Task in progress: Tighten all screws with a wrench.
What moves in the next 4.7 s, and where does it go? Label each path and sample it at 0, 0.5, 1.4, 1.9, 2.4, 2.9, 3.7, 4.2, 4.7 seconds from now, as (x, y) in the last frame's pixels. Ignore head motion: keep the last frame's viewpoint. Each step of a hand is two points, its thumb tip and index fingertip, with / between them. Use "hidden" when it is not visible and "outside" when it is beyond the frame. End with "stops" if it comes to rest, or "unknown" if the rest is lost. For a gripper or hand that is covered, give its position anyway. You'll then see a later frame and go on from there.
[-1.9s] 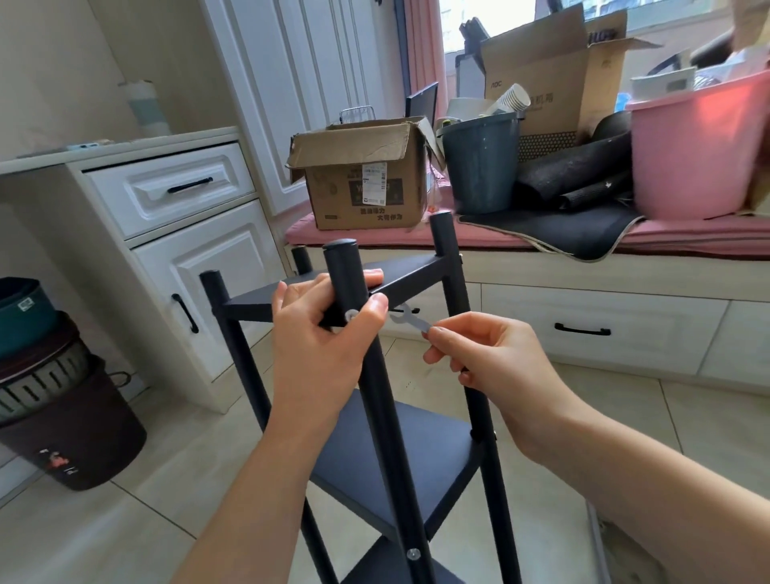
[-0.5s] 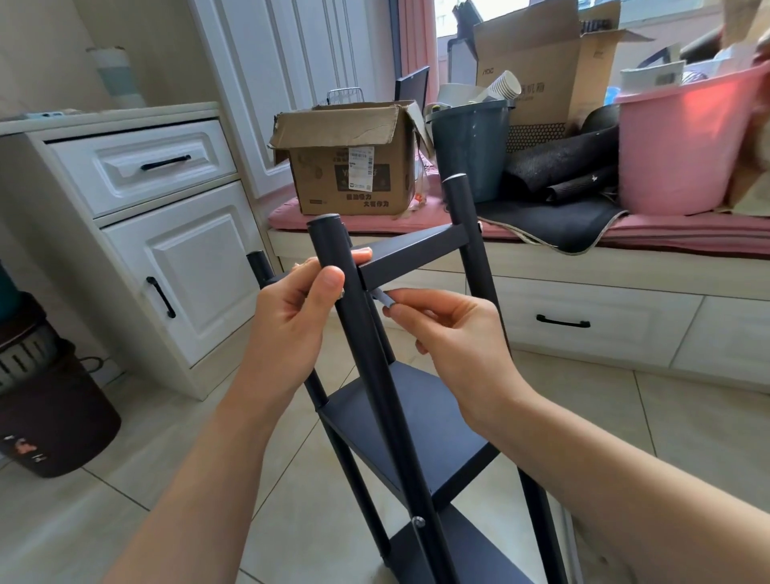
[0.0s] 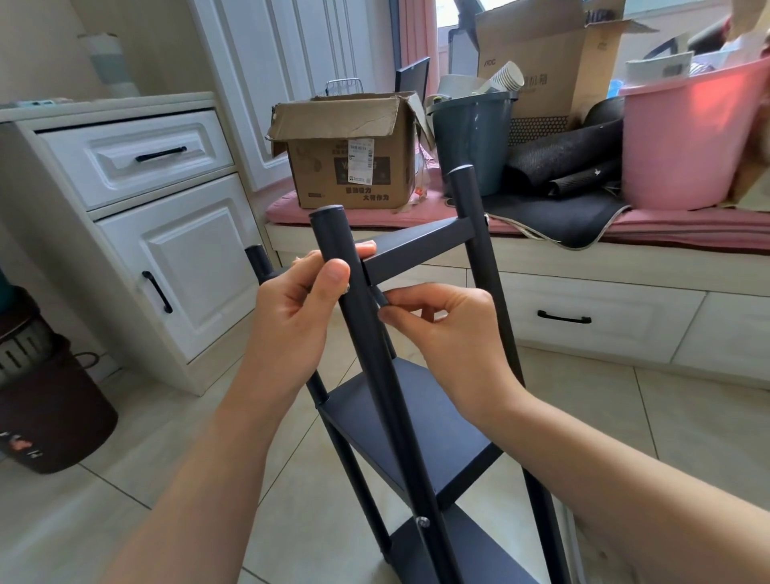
black three-tier shelf rack: (409, 424) (413, 429) (420, 433) (420, 431) (417, 432) (420, 438) stops
small silver wrench: (380, 299) (381, 302) (403, 293) (387, 306) (399, 301) (412, 296) (390, 302) (427, 301) (463, 300)
left hand: (338, 256)/(372, 247) (345, 255)/(378, 248) (350, 258)/(382, 249) (349, 258)/(382, 248) (349, 258)/(382, 249) (351, 255)/(383, 247) (349, 255)/(382, 248) (353, 262)/(386, 254) (356, 259)/(388, 249)
right hand: (382, 311)/(381, 294) (374, 320)/(366, 313) (407, 302)/(406, 294) (385, 316)/(382, 308) (371, 317)/(362, 310) (422, 305)/(416, 299) (397, 314)/(391, 308) (375, 323)/(362, 316) (468, 317)/(464, 316)

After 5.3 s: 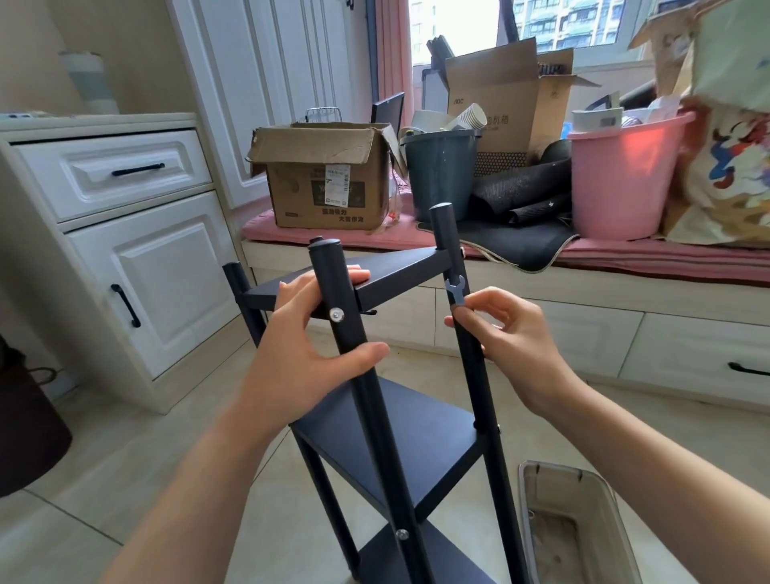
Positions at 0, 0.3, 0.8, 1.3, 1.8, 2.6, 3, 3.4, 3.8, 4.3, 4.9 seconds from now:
black three-tier shelf rack: (390, 436) (392, 425) (392, 407) (356, 417) (342, 419) (336, 433) (365, 422) (359, 419) (342, 429) (322, 438) (315, 440)
small silver wrench: (458, 299) (465, 294) (449, 306) (379, 329) (365, 341) (387, 327) (391, 331) (375, 326) (343, 337) (314, 349) (311, 359)
left hand: (385, 350)/(372, 273) (386, 333)/(374, 273) (335, 302)/(314, 239) (311, 253)/(343, 243) (365, 261)/(338, 260) (360, 290)/(345, 286) (381, 294)/(372, 287) (341, 291)/(336, 277) (309, 306)/(301, 288) (280, 330)/(274, 309) (283, 343)/(285, 306)
right hand: (452, 308)/(457, 315) (457, 306)/(459, 308) (447, 324)/(450, 315) (383, 348)/(378, 331) (367, 358)/(362, 348) (387, 341)/(385, 344) (388, 337)/(385, 338) (384, 341)/(376, 342) (357, 349)/(354, 356) (327, 359)/(323, 366) (325, 372)/(319, 374)

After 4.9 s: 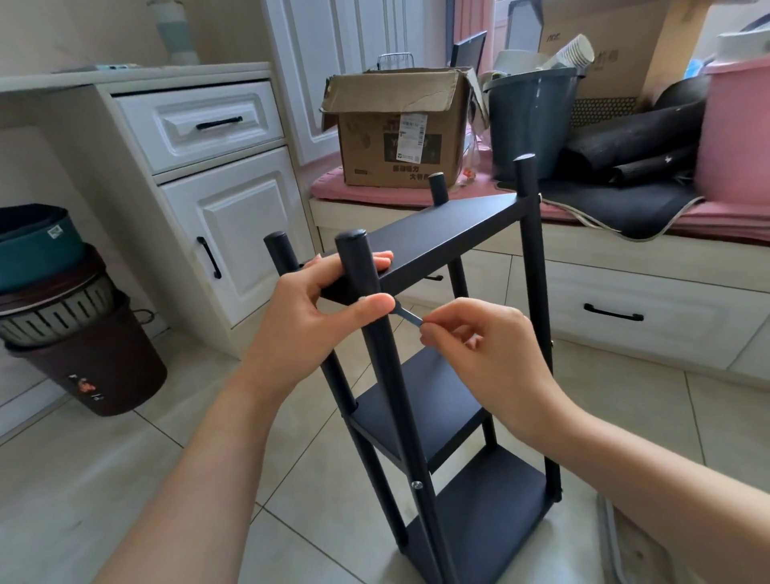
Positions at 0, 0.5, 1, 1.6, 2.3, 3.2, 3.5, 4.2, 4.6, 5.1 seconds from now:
black three-tier shelf rack: (423, 403) (408, 401) (410, 392) (412, 394) (422, 396) (495, 385) (494, 385) (482, 387) (481, 385) (501, 390)
small silver wrench: (410, 317) (396, 308) (393, 304) (390, 305) hidden (391, 302) (386, 304) (377, 298) (376, 297) (393, 302)
left hand: (392, 296)/(390, 256) (360, 284)/(368, 256) (367, 272)/(375, 255) (346, 260)/(375, 260) (384, 285)/(373, 263) (369, 283)/(375, 258) (374, 261)/(378, 259) stops
right hand: (424, 332)/(419, 334) (413, 321)/(406, 322) (405, 316)/(397, 308) (393, 315)/(390, 303) (371, 302)/(368, 299) (394, 315)/(391, 311) (391, 316)/(389, 320) (374, 304)/(377, 310) (372, 302)/(372, 305) (401, 313)/(402, 319)

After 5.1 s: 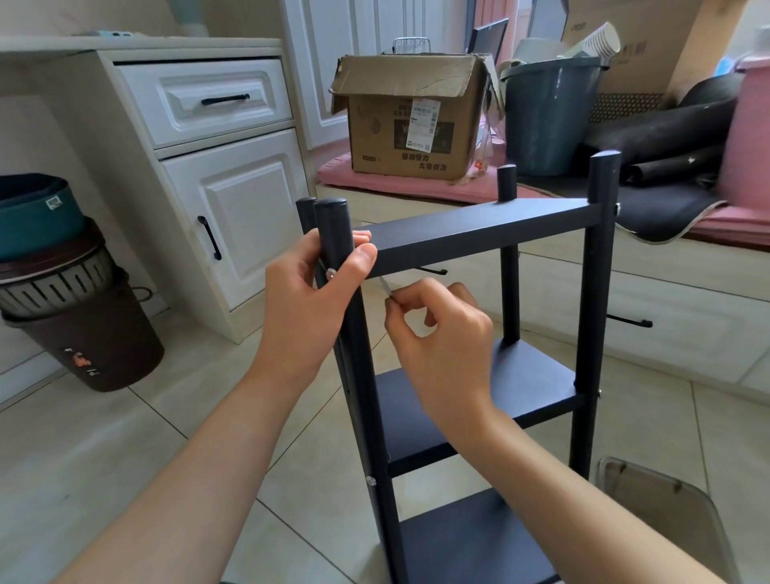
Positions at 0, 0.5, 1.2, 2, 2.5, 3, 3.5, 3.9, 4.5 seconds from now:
black three-tier shelf rack: (496, 390) (486, 391) (468, 390) (489, 390) (476, 411) (469, 409) (477, 396) (475, 383) (525, 423)
small silver wrench: (386, 289) (374, 288) (366, 287) (375, 285) (534, 292) (594, 297) (584, 302) (580, 338) (572, 370)
left hand: (365, 241)/(369, 235) (364, 239)/(368, 233) (364, 243)/(368, 237) (362, 227)/(370, 236) (367, 233)/(375, 243) (398, 282)/(373, 240) (391, 261)/(379, 234) (369, 247)/(332, 209) (624, 293)/(601, 247)
right hand: (394, 302)/(395, 308) (377, 301)/(376, 299) (366, 297)/(363, 292) (377, 302)/(372, 302) (544, 314)/(541, 318) (594, 306)/(595, 307) (585, 316)/(591, 311) (587, 351)/(586, 347) (590, 383)/(583, 375)

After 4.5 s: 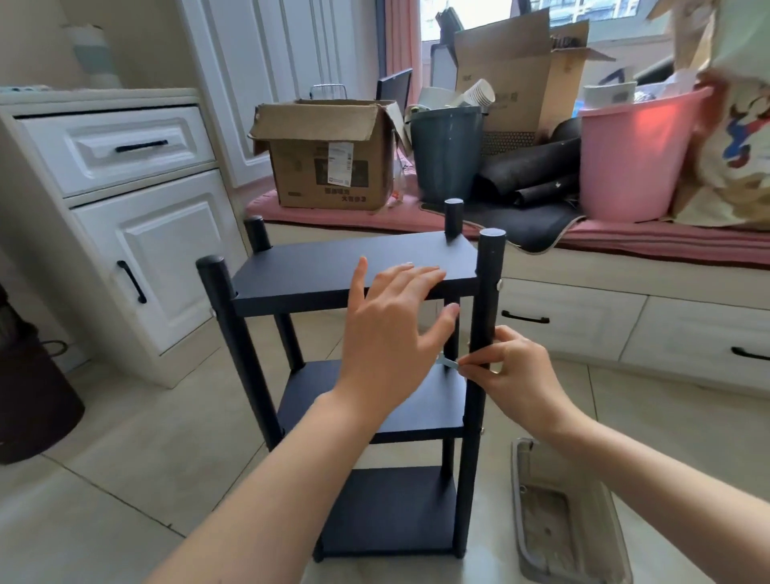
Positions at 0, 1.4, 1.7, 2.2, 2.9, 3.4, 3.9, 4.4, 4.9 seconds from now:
black three-tier shelf rack: (409, 409) (345, 394) (318, 391) (284, 401) (340, 397) (336, 401) (329, 400) stops
small silver wrench: (449, 362) (394, 305) (354, 300) (285, 296) (333, 281) (314, 293) (309, 292) (311, 294) hidden
left hand: (454, 299)/(442, 266) (363, 265)/(335, 244) (311, 266)/(297, 245) (250, 280)/(254, 250) (309, 283)/(313, 244) (293, 280)/(298, 244) stops
right hand: (463, 371)/(457, 365) (404, 323)/(399, 321) (367, 313)/(361, 314) (294, 298)/(287, 303) (342, 281)/(331, 286) (322, 302)/(314, 292) (305, 310)/(301, 294) (310, 303)/(301, 300) (301, 289)/(297, 294)

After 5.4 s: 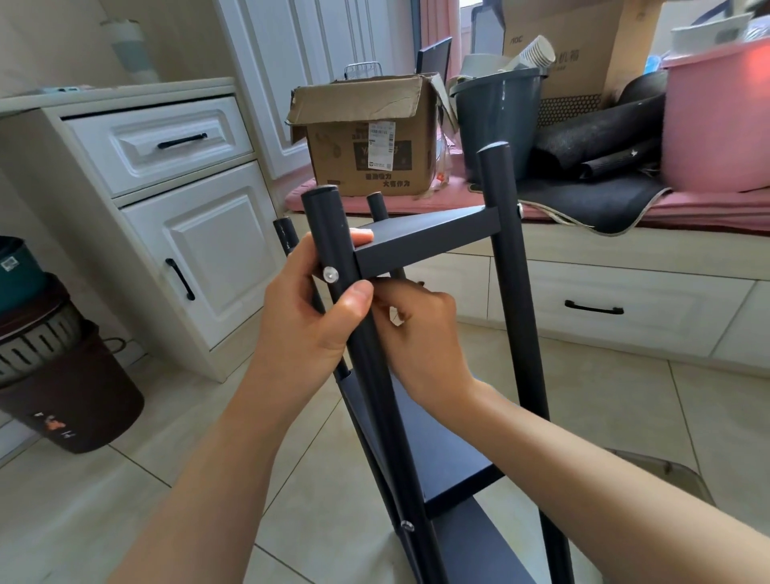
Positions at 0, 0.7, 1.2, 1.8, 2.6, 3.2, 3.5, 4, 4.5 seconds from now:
black three-tier shelf rack: (419, 431) (436, 440) (425, 434) (424, 432) (426, 430) (431, 436) (432, 439) (432, 442) (427, 439)
small silver wrench: hidden (380, 302) (398, 291) (384, 291) (379, 290) (376, 290) (399, 292) (391, 286) (383, 285)
right hand: (365, 291)/(354, 293) (381, 313)/(372, 328) (409, 302)/(403, 315) (387, 300)/(376, 304) (365, 292)/(362, 301) (379, 300)/(373, 312) (415, 305)/(403, 310) (397, 288)/(380, 293) (386, 288)/(376, 309)

